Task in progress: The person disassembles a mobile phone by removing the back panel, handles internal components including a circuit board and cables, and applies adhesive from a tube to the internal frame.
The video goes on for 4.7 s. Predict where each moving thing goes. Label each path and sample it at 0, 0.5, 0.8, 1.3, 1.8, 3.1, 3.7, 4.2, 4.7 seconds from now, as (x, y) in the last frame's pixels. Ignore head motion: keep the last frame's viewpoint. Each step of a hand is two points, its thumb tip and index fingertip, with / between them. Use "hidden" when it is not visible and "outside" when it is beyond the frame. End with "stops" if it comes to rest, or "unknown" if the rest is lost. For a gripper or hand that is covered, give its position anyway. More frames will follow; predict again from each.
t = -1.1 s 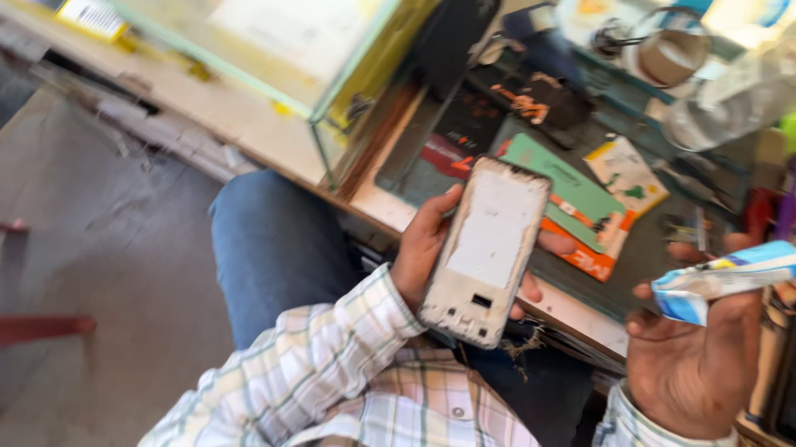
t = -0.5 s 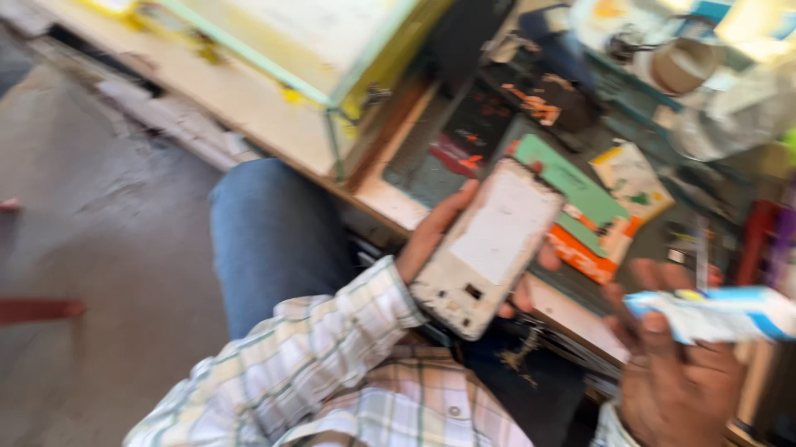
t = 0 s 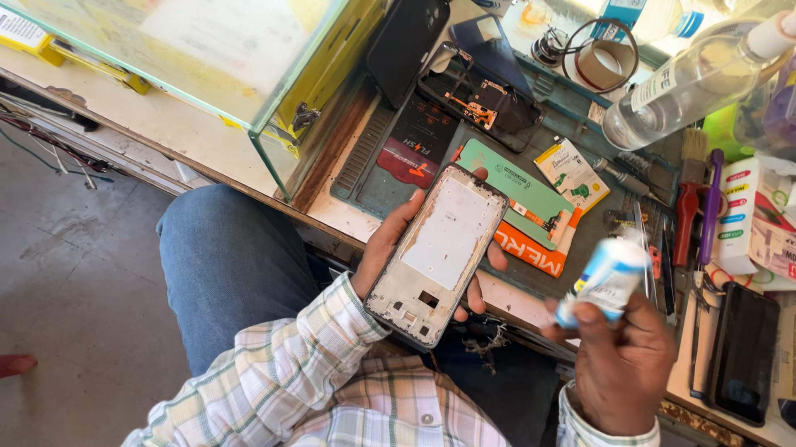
phone frame with exposed silver interior: (438, 257) (446, 257) (446, 260) (450, 271) stops
blue and white adhesive tube: (606, 282) (548, 299) (510, 290) (455, 312) (448, 313) (442, 311) (441, 315) (440, 313) (446, 308)
left hand: (420, 190)/(496, 208) (433, 188)/(499, 204) (434, 192)/(496, 203) (441, 208)/(488, 218) (444, 208)/(482, 222) (445, 209)/(484, 244) (444, 209)/(483, 239) (439, 205)/(492, 223) (441, 206)/(486, 227)
right hand: (592, 303)/(593, 292) (565, 316)/(566, 275) (512, 308)/(528, 301) (449, 321)/(443, 278) (443, 320)/(445, 285) (442, 319)/(443, 288) (441, 321)/(441, 291) (444, 323)/(443, 290) (445, 320)/(448, 287)

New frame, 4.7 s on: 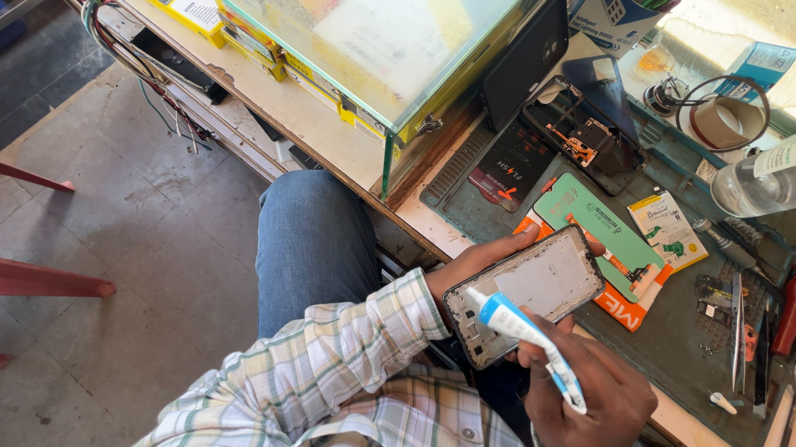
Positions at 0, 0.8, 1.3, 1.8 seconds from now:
left hand: (530, 230)/(571, 260) (527, 229)/(560, 270) (523, 233)/(554, 279) (522, 233)/(555, 284)

